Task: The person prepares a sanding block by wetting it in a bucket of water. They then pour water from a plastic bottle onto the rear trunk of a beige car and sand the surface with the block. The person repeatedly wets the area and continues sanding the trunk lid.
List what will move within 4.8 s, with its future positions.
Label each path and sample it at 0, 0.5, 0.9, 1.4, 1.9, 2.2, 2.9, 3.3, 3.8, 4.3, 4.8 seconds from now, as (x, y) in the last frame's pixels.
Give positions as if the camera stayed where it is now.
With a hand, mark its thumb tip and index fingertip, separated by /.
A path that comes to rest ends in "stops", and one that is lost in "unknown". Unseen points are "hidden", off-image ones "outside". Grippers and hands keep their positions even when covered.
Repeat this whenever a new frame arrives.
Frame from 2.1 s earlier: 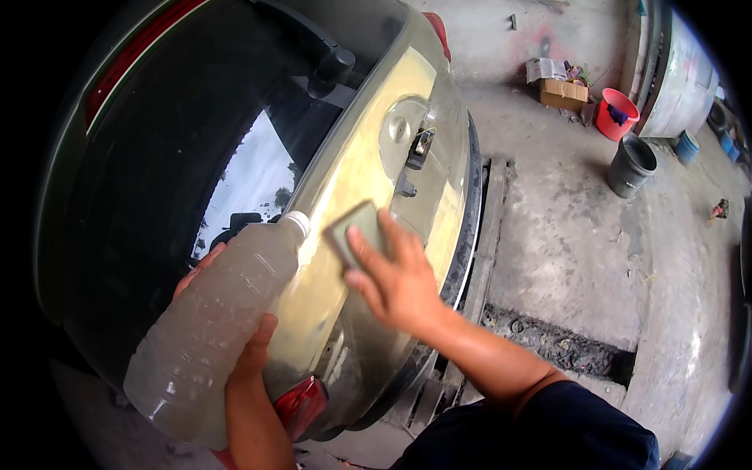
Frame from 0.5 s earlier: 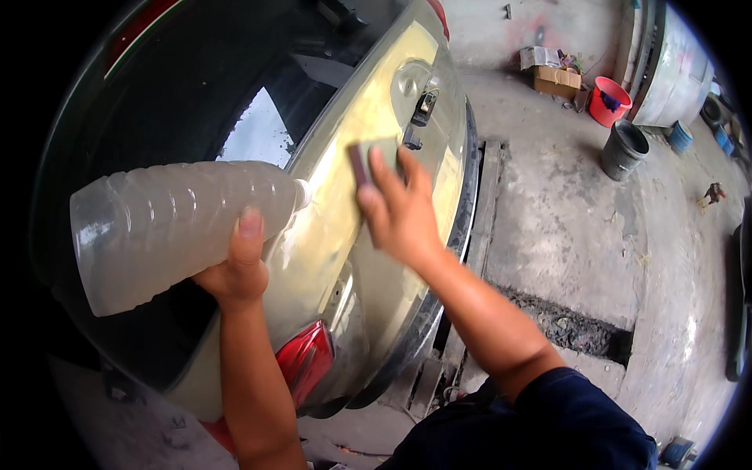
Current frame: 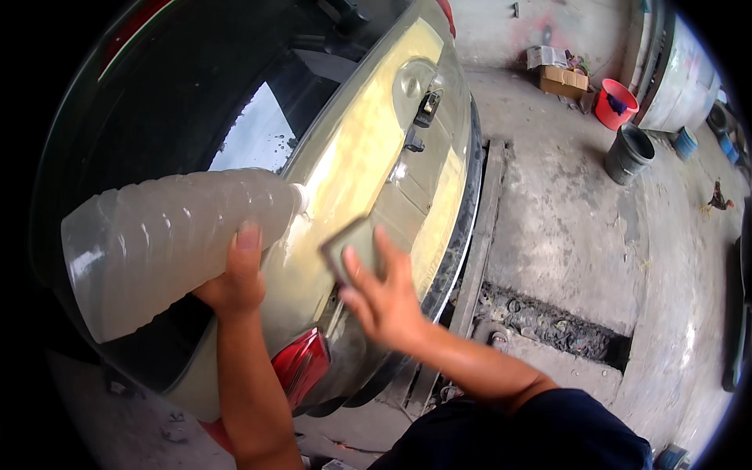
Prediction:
clear plastic water bottle: (179, 244) (179, 262) (180, 265) (186, 274) (190, 257) (198, 238) (210, 243) (217, 248) (218, 260) (221, 271) (230, 290)
gray-green sanding block: (354, 254) (343, 247) (326, 228) (325, 217) (343, 140) (331, 175) (379, 75) (368, 95) (343, 129) (393, 57) (422, 31)
left hand: (245, 230)/(205, 185) (248, 241)/(200, 198) (235, 247)/(192, 211) (253, 241)/(197, 200) (261, 225)/(212, 177) (261, 215)/(222, 183) (252, 232)/(201, 222) (259, 236)/(214, 230) (255, 245)/(205, 236) (265, 257)/(220, 244) (236, 295)/(223, 280)
right hand: (346, 282)/(347, 239) (340, 266)/(338, 220) (329, 253)/(322, 204) (333, 246)/(319, 196) (355, 170)/(337, 132) (343, 212)/(318, 171) (383, 105)/(358, 84) (380, 122)/(354, 95) (369, 147)/(340, 118) (405, 75)/(384, 56) (423, 44)/(406, 31)

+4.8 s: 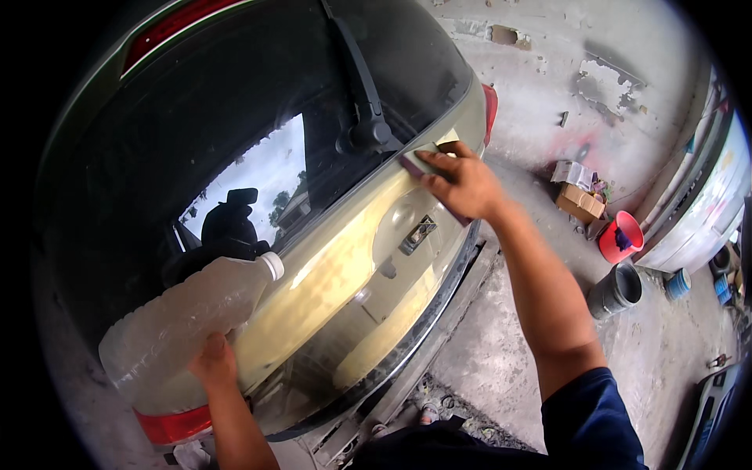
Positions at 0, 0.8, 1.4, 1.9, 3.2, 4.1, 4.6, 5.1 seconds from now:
clear plastic water bottle: (188, 327) (176, 329) (227, 257) (220, 270) (222, 264) (194, 282) (196, 280) (195, 287)
gray-green sanding block: (428, 167) (427, 163) (438, 153) (399, 183) (349, 261) (350, 257) (366, 229) (354, 294)
left hand: (191, 334)/(185, 315) (177, 342)/(166, 319) (260, 266)/(223, 238) (256, 280)/(212, 251) (253, 271)/(217, 242) (217, 291)/(193, 261) (216, 289)/(187, 259) (223, 301)/(178, 261)
right hand: (421, 185)/(414, 159) (425, 183)/(415, 158) (433, 169)/(427, 145) (411, 198)/(400, 170) (345, 280)/(351, 241) (337, 276)/(355, 236) (344, 267)/(364, 228) (339, 311)/(354, 273)

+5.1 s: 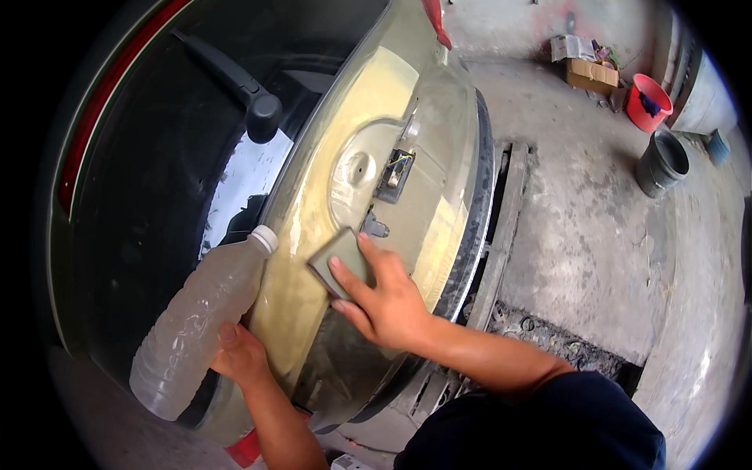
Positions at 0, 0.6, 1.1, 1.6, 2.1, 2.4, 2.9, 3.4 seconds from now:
gray-green sanding block: (343, 266) (320, 209) (335, 262) (324, 199) (327, 181) (341, 145) (317, 218) (313, 240)
right hand: (336, 289)/(331, 244) (325, 261)/(315, 214) (329, 286)/(323, 242) (316, 231)/(324, 178) (311, 220)/(326, 169) (317, 181)/(337, 133) (314, 250)/(310, 198) (320, 258)/(307, 207)

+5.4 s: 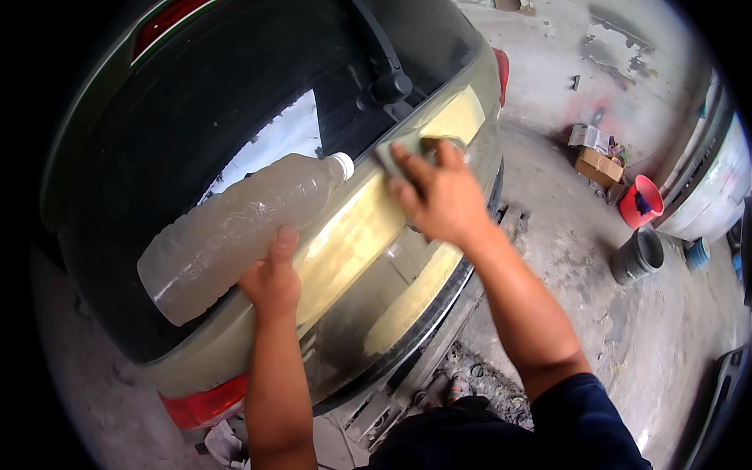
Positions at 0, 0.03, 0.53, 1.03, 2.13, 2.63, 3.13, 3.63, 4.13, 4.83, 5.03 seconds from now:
clear plastic water bottle: (239, 233) (239, 234) (235, 220) (240, 233) (299, 209) (294, 205) (300, 197) (294, 197) (294, 195) (291, 197) (288, 207)
gray-green sanding block: (404, 161) (365, 208) (337, 236) (418, 166) (462, 112) (443, 125) (410, 149) (436, 131) (445, 129) (471, 136) (421, 129)
left hand: (285, 229)/(254, 199) (286, 229)/(256, 198) (281, 216)/(255, 185) (271, 234)/(236, 209) (324, 209)/(271, 199) (319, 204)/(269, 196) (329, 198)/(282, 187) (327, 195)/(276, 188) (324, 197)/(279, 189) (320, 203)/(270, 195) (316, 213)/(263, 201)
right hand: (399, 184)/(400, 149) (378, 217)/(375, 177) (341, 257)/(341, 215) (394, 204)/(406, 164) (474, 131)/(457, 126) (460, 141)/(442, 138) (443, 154)/(420, 157) (456, 144)/(433, 146) (464, 144)/(443, 139) (475, 157)/(463, 142) (447, 158)/(430, 139)

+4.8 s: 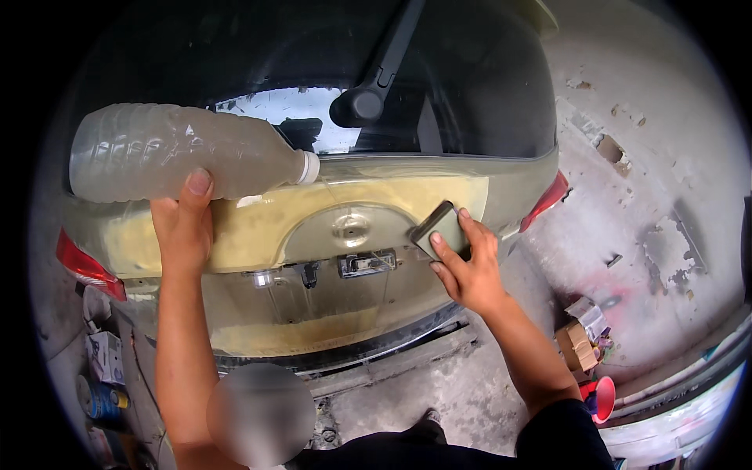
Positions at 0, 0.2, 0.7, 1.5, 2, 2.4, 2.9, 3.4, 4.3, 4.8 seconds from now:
clear plastic water bottle: (188, 154) (185, 161) (225, 171) (267, 159) (265, 157) (260, 157) (263, 153) (274, 154) (262, 156) (253, 154)
gray-green sanding block: (442, 233) (390, 185) (433, 217) (437, 239) (432, 241) (431, 241) (466, 207) (501, 182) (505, 201) (460, 225)
left hand: (191, 176)/(187, 140) (187, 183)/(183, 141) (259, 187)/(239, 156) (302, 188)/(287, 155) (299, 189)/(282, 148) (295, 184)/(284, 158) (295, 184)/(275, 136) (301, 179)/(283, 135) (276, 181)/(255, 125) (269, 180)/(247, 125)
right hand: (431, 258)/(423, 231) (398, 237)/(385, 201) (420, 243)/(429, 211) (421, 254)/(438, 226) (420, 254)/(438, 226) (420, 254)/(440, 225) (441, 227)/(466, 199) (473, 197)/(495, 176) (470, 211)/(497, 192) (446, 242)/(472, 219)

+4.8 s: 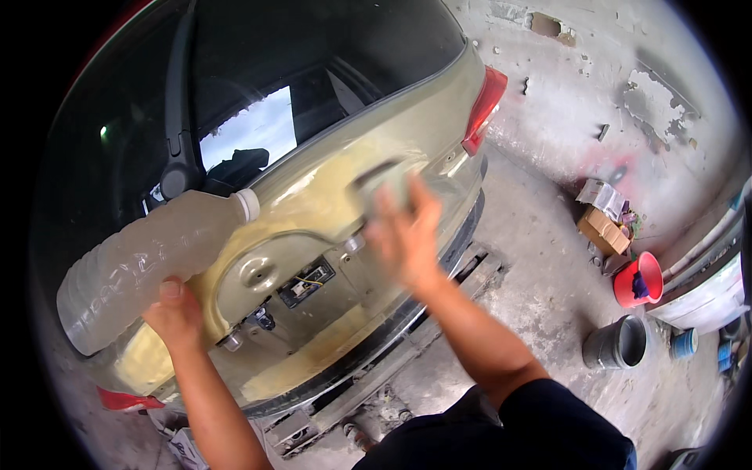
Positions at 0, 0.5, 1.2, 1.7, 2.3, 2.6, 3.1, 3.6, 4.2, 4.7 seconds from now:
clear plastic water bottle: (153, 264) (153, 263) (156, 265) (149, 267) (153, 266) (155, 271) (156, 271) (146, 276) (133, 304) (131, 303)
gray-green sanding block: (382, 194) (348, 233) (379, 160) (398, 207) (346, 138) (350, 156) (317, 190) (368, 161) (326, 187) (282, 208)
left hand: (169, 281)/(140, 240) (169, 282)/(140, 240) (168, 284)/(141, 242) (157, 289)/(133, 246) (173, 286)/(144, 247) (181, 285)/(147, 248) (181, 281)/(147, 246) (168, 288)/(139, 252) (145, 321)/(120, 280) (144, 326)/(118, 282)
right hand: (379, 217)/(389, 182) (361, 261)/(346, 243) (372, 201)/(375, 163) (384, 228)/(387, 194) (359, 179)/(349, 143) (371, 185)/(358, 147) (346, 226)/(320, 190) (375, 208)/(349, 181) (356, 217)/(318, 203) (325, 238)/(289, 227)

